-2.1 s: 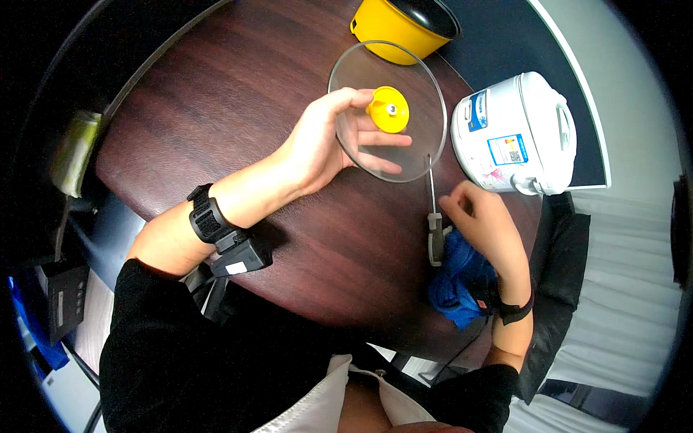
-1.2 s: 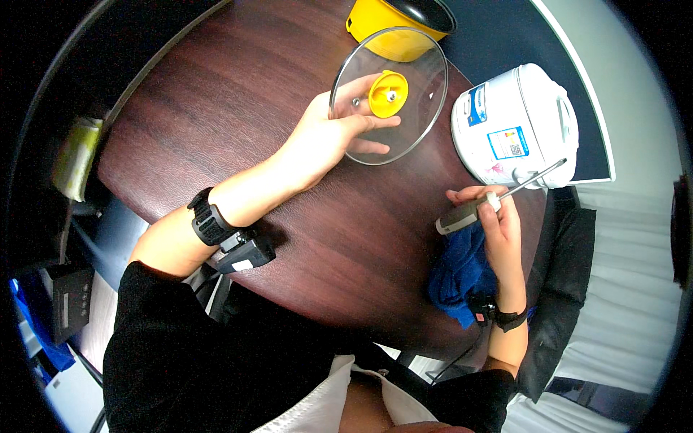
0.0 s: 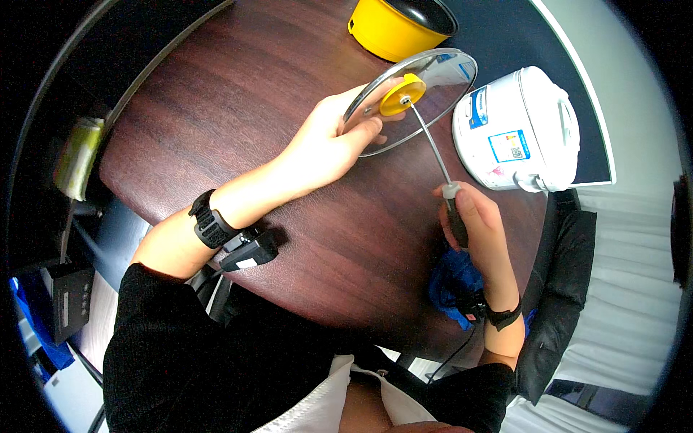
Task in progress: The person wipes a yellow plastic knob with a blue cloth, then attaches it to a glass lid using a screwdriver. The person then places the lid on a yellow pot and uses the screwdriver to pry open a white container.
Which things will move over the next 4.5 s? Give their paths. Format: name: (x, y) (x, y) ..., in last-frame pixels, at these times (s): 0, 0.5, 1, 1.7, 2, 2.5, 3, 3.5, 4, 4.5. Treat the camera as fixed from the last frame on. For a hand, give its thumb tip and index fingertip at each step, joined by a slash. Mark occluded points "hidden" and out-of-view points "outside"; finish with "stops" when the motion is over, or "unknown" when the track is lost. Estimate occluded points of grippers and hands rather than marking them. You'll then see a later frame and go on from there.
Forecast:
glass lid with yellow knob: (407, 101) (405, 98) (404, 99) (407, 99) (405, 97) (401, 94) (393, 89) (395, 89) (393, 91) (390, 84)
gray and white handled screwdriver: (447, 181) (447, 181) (447, 180) (445, 184) (444, 183) (442, 183) (410, 190) (431, 180) (419, 193) (435, 181)
left hand: (380, 121)/(400, 79) (378, 121)/(397, 78) (377, 123)/(396, 79) (376, 123)/(395, 79) (375, 121)/(393, 76) (378, 120)/(390, 70) (362, 117)/(382, 68) (371, 113)/(388, 66) (368, 112)/(382, 69) (370, 107)/(382, 64)
right hand: (457, 189)/(435, 196) (458, 190)/(436, 197) (457, 190)/(437, 197) (459, 192)/(434, 205) (455, 193)/(433, 202) (452, 192)/(435, 206) (430, 188)/(401, 214) (436, 190)/(423, 204) (439, 189)/(404, 214) (438, 195)/(436, 199)

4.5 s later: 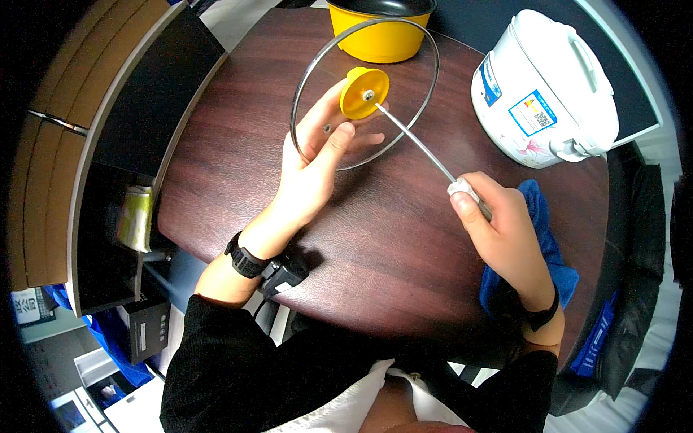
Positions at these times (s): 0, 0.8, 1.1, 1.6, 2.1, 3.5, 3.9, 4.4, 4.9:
glass lid with yellow knob: (366, 94) (370, 98) (370, 97) (377, 101) (364, 96) (373, 102) (374, 101) (377, 105) (360, 97)
gray and white handled screwdriver: (452, 180) (445, 181) (441, 183) (425, 203) (455, 179) (445, 185) (443, 186) (429, 199) (445, 181)
left hand: (352, 125)/(352, 77) (354, 128)/(356, 80) (353, 128)/(356, 81) (356, 132)/(356, 84) (351, 124)/(354, 79) (357, 129)/(361, 84) (357, 131)/(357, 83) (358, 137)/(353, 92) (345, 121)/(346, 80)
right hand: (454, 196)/(458, 199) (445, 197)/(446, 205) (442, 199)/(444, 208) (445, 194)/(408, 234) (453, 193)/(457, 202) (443, 201)/(448, 204) (442, 203)/(445, 206) (448, 193)/(413, 229) (443, 200)/(450, 191)

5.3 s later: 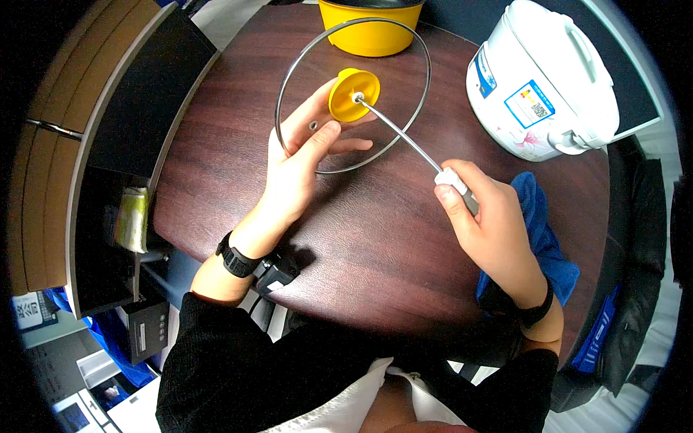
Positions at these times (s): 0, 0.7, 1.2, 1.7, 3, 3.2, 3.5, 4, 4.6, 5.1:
glass lid with yellow knob: (354, 95) (358, 93) (358, 90) (351, 89) (350, 90) (352, 91) (355, 92) (356, 90) (358, 94) (371, 108)
gray and white handled screwdriver: (441, 171) (421, 187) (433, 179) (440, 176) (432, 180) (439, 178) (434, 181) (428, 187) (451, 170) (478, 156)
left hand: (335, 121)/(341, 79) (336, 130)/(337, 83) (333, 126)/(334, 77) (333, 123)/(335, 71) (334, 129)/(328, 72) unknown
right hand: (437, 190)/(446, 173) (432, 194)/(409, 219) (433, 194)/(431, 206) (435, 195)/(446, 188) (431, 192)/(437, 199) (435, 195)/(443, 192) (429, 196)/(436, 201) (443, 180)/(420, 226) (443, 189)/(460, 179) (478, 177)/(503, 157)

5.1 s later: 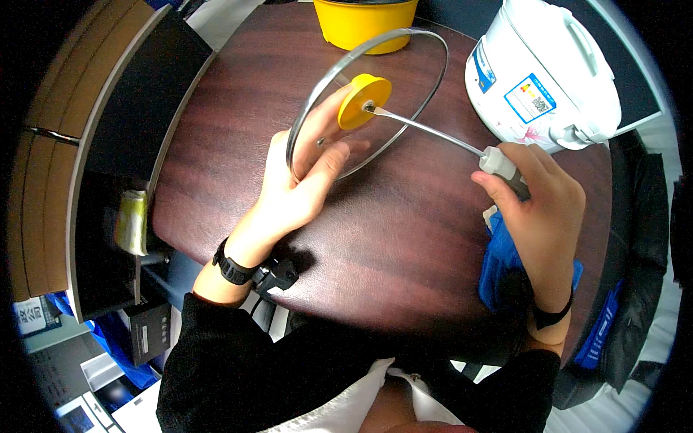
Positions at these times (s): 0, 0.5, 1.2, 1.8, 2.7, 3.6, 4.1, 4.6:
glass lid with yellow knob: (367, 105) (353, 94) (346, 90) (352, 105) (344, 102) (361, 100) (374, 112) (377, 115)
gray and white handled screwdriver: (479, 153) (440, 163) (434, 173) (457, 163) (438, 169) (444, 175) (450, 164) (450, 166)
left hand: (346, 146)/(349, 86) (326, 150)/(333, 79) (325, 145)/(325, 71) (323, 157)/(336, 84) (312, 153)/(332, 81) (308, 144)/(354, 82) (306, 179)/(368, 85) (325, 184)/(364, 92)
right hand: (479, 174)/(505, 153) (437, 181)/(450, 189) (440, 175)/(434, 209) (452, 184)/(478, 179) (435, 184)/(455, 195) (433, 184)/(459, 201) (441, 167)/(472, 192) (440, 169)/(470, 189)

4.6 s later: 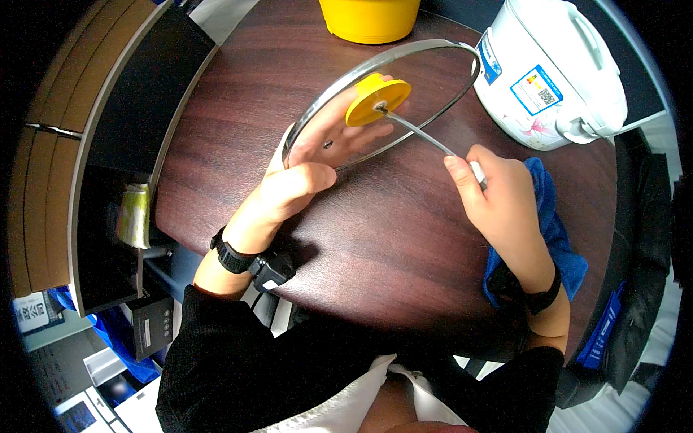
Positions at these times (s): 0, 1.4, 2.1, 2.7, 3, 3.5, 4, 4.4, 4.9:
glass lid with yellow knob: (380, 104) (396, 117) (387, 111) (380, 107) (382, 108) (373, 106) (380, 103) (382, 111) (380, 109)
gray and white handled screwdriver: (455, 158) (431, 194) (449, 162) (431, 171) (429, 182) (433, 191) (455, 161) (445, 166) (434, 183)
left hand: (327, 172)/(367, 81) (354, 204)/(370, 80) unknown
right hand: (444, 161)/(475, 182) (430, 178)/(448, 243) (440, 167)/(468, 197) (424, 177)/(447, 221) (424, 177)/(443, 234) (432, 173)/(453, 240) (444, 164)/(477, 189) (433, 169)/(463, 201) (428, 169)/(447, 230)

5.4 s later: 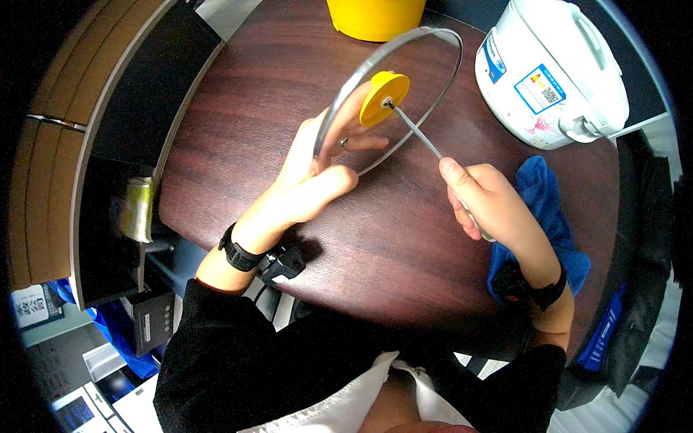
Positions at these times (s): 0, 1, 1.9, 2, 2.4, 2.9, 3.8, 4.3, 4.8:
glass lid with yellow knob: (387, 102) (391, 106) (392, 109) (391, 106) (374, 95) (366, 91) (368, 89) (375, 88) (380, 93)
gray and white handled screwdriver: (446, 165) (439, 169) (439, 188) (446, 188) (445, 170) (455, 156) (444, 171) (443, 174) (442, 178)
left hand: (346, 178)/(370, 80) (376, 186)/(369, 84) (351, 185)/(370, 94) (350, 184)/(368, 89) (345, 165)/(364, 74) (331, 153)/(358, 69) (341, 159)/(358, 71) (350, 170)/(366, 64) (374, 178)/(370, 71)
right hand: (443, 158)/(463, 209) (432, 159)/(451, 213) (434, 165)/(458, 229) (437, 166)/(467, 230) (443, 160)/(447, 200) (441, 163)/(457, 173) (435, 178)/(439, 181) (434, 188)/(439, 181) (429, 191)/(439, 185)

